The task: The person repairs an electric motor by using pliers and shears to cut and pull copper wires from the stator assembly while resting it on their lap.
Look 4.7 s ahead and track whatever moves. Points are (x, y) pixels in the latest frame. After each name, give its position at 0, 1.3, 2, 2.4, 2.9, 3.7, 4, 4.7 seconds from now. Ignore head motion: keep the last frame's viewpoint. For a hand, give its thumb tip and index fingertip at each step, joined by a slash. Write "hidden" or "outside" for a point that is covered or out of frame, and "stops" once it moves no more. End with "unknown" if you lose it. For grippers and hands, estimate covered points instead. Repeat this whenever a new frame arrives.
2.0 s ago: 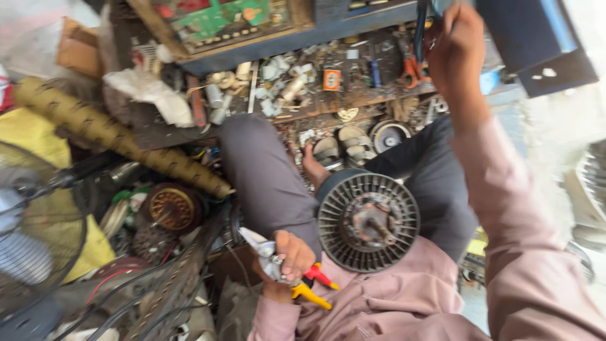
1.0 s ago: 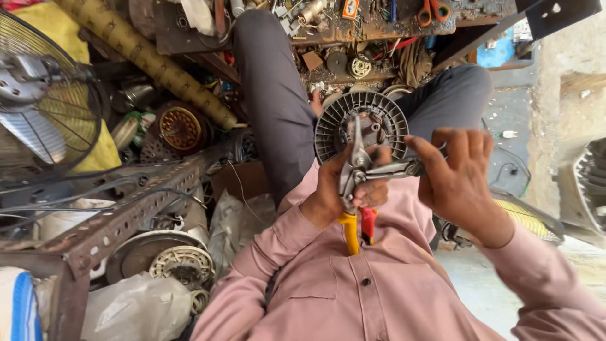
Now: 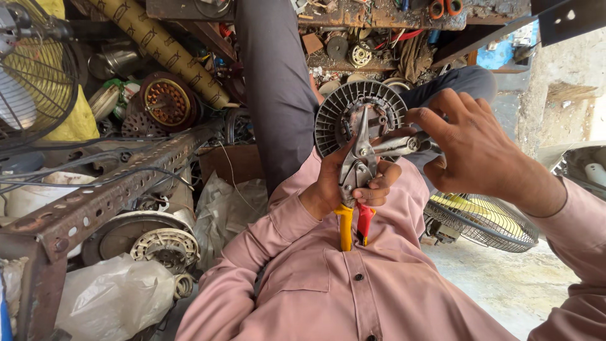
tin snips with yellow and red handles: (355, 180) (356, 194) (356, 194) (366, 189) (372, 190) (365, 183) (355, 177) (287, 149)
dark-handled steel pliers: (413, 144) (397, 164) (409, 150) (422, 139) (417, 144) (393, 159) (383, 157) hidden
left hand: (355, 134)/(390, 156) (346, 161)/(373, 156) (351, 159)/(375, 169) (366, 146)/(393, 165) (372, 159)/(393, 163) (359, 156)/(372, 157) (352, 150)/(356, 152) (262, 112)/(280, 119)
right hand: (434, 163)/(408, 117) (398, 169)/(406, 140) (410, 145)/(422, 120) (415, 141)/(436, 112) (411, 118)/(423, 111) (366, 154)/(407, 120) (375, 159)/(381, 138) outside

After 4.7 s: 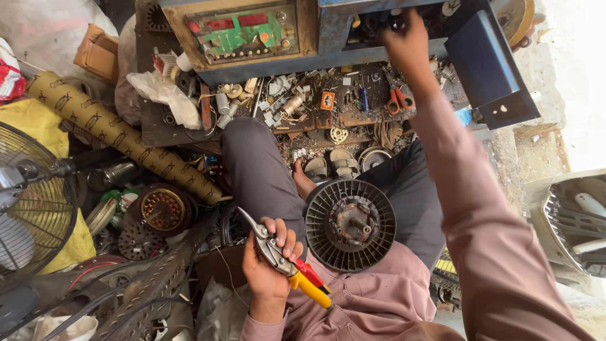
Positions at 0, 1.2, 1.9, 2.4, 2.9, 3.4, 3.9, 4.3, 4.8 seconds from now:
tin snips with yellow and red handles: (280, 260) (414, 252) (423, 259) (420, 270) (422, 266) (422, 262) stops
motor stator with shaft and copper windings: (354, 223) (354, 223) (354, 223) (354, 214) (355, 212) (356, 213) (358, 212) (361, 214) (363, 214)
left hand: (253, 228)/(270, 233) (384, 234)/(389, 219) (358, 249)/(347, 210) (382, 225)/(369, 181) (376, 223)/(367, 181) (379, 224)/(367, 183) (378, 223)/(367, 184) (382, 225)/(373, 187) (391, 229)/(377, 186)
right hand: (377, 15)/outside (443, 310)/(417, 266) (467, 318)/(431, 284) (465, 319)/(432, 293) (472, 313)/(436, 288) (472, 301)/(444, 283) (461, 289)/(444, 278) (442, 291)/(430, 275) (440, 290)/(427, 274)

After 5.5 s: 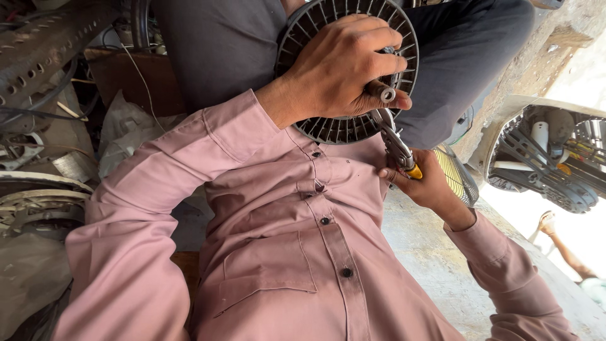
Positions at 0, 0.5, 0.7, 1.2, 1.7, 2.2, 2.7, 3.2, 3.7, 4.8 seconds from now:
tin snips with yellow and red handles: (400, 152) (399, 153) (401, 154) (398, 146) (393, 143) (392, 149) (391, 149) (387, 140) (391, 143) (388, 137)
motor stator with shaft and copper windings: (371, 81) (372, 82) (371, 84) (369, 83) (365, 82) (364, 87) (365, 87) (362, 78) (361, 76) (358, 72)
left hand: (401, 116)/(396, 64) (398, 117)/(396, 64) (398, 116)/(395, 67) (403, 107)/(393, 67) (402, 95)/(389, 66) (396, 99)/(398, 62) (386, 83)/(405, 58) (382, 66)/(401, 45) (384, 68)/(403, 44) (374, 48)/(407, 24)
right hand: (379, 176)/(389, 173) (390, 173)/(393, 167) (394, 177)/(394, 166) (387, 175)/(388, 165) (375, 170)/(394, 172) (386, 175)/(393, 166) (382, 182)/(378, 172) (367, 175)/(377, 166) (376, 167)/(381, 158) (371, 176)/(369, 155)

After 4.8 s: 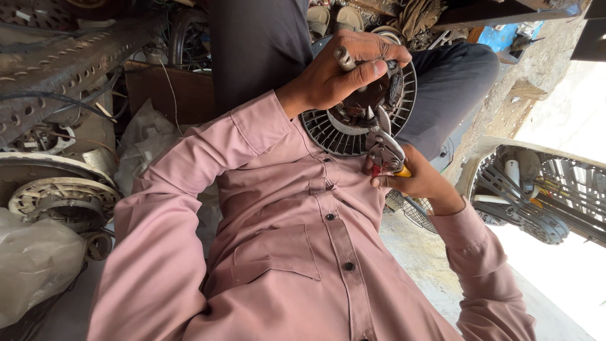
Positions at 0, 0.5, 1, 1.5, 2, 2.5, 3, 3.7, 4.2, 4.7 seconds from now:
tin snips with yellow and red handles: (386, 152) (378, 150) (399, 135) (414, 165) (399, 152) (373, 148) (429, 170) (412, 164) (408, 165) (406, 170)
motor stator with shaft and copper windings: (367, 89) (368, 88) (387, 77) (424, 97) (402, 87) (409, 94) (391, 91) (371, 87) (372, 84) (369, 94)
left hand: (383, 68)/(406, 54) (383, 67)/(404, 58) (401, 55)/(431, 33) (434, 83)/(463, 74) (422, 55)/(448, 58) (425, 52)/(457, 77) (401, 72)/(426, 72) (393, 120)/(409, 70) (381, 120)/(393, 47) (392, 109)/(396, 67)
right hand: (372, 186)/(369, 167) (360, 181)/(367, 162) (385, 160)/(388, 150) (400, 193)/(395, 171) (382, 180)/(379, 162) (357, 171)/(366, 149) (408, 192)/(411, 176) (402, 185)/(408, 188) (399, 187)/(405, 186) (398, 195)/(406, 195)

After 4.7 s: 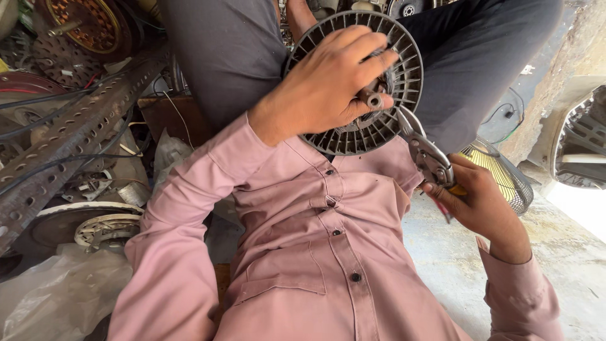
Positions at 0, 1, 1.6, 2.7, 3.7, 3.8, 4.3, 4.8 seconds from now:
tin snips with yellow and red handles: (432, 161) (412, 159) (415, 151) (430, 163) (435, 165) (432, 166) (424, 161) (431, 165)
motor stator with shaft and copper windings: (363, 91) (364, 83) (365, 85) (379, 97) (373, 94) (375, 100) (368, 96) (369, 97)
left hand: (391, 105)/(391, 52) (406, 85)/(396, 49) (405, 93)/(397, 54) (401, 102)/(429, 65) (408, 108)/(427, 43) (413, 119)/(422, 45) (390, 115)/(415, 53) (372, 77)/(419, 57)
right hand: (423, 191)/(435, 189) (407, 188)/(414, 178) (417, 182)/(418, 174) (415, 189)/(424, 171) (418, 193)/(425, 175) (417, 191)/(424, 176) (408, 187)/(416, 170) (423, 217)/(406, 178)

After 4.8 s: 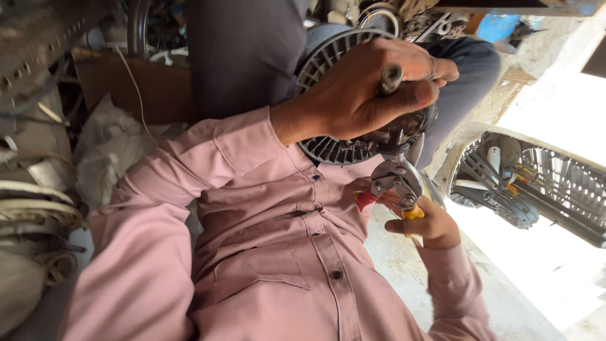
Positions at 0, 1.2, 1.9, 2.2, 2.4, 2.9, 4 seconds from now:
tin snips with yellow and red handles: (398, 180) (390, 155) (391, 147) (395, 152) (397, 149) (388, 137) (399, 164)
motor stator with shaft and copper windings: (395, 114) (415, 90) (416, 87) (414, 90) (416, 85) (402, 71) (406, 98)
left hand: (425, 99)/(437, 86) (435, 65)/(481, 47) (431, 68)/(491, 40) (443, 80)/(468, 58) (430, 68)/(480, 38) (430, 31)/(455, 31) (440, 85)/(462, 70)
right hand: (386, 226)/(374, 189) (366, 189)/(376, 176) (376, 172)/(379, 157) (385, 182)/(381, 163) (380, 177)/(379, 161) (357, 173)/(373, 161) (391, 200)/(389, 164)

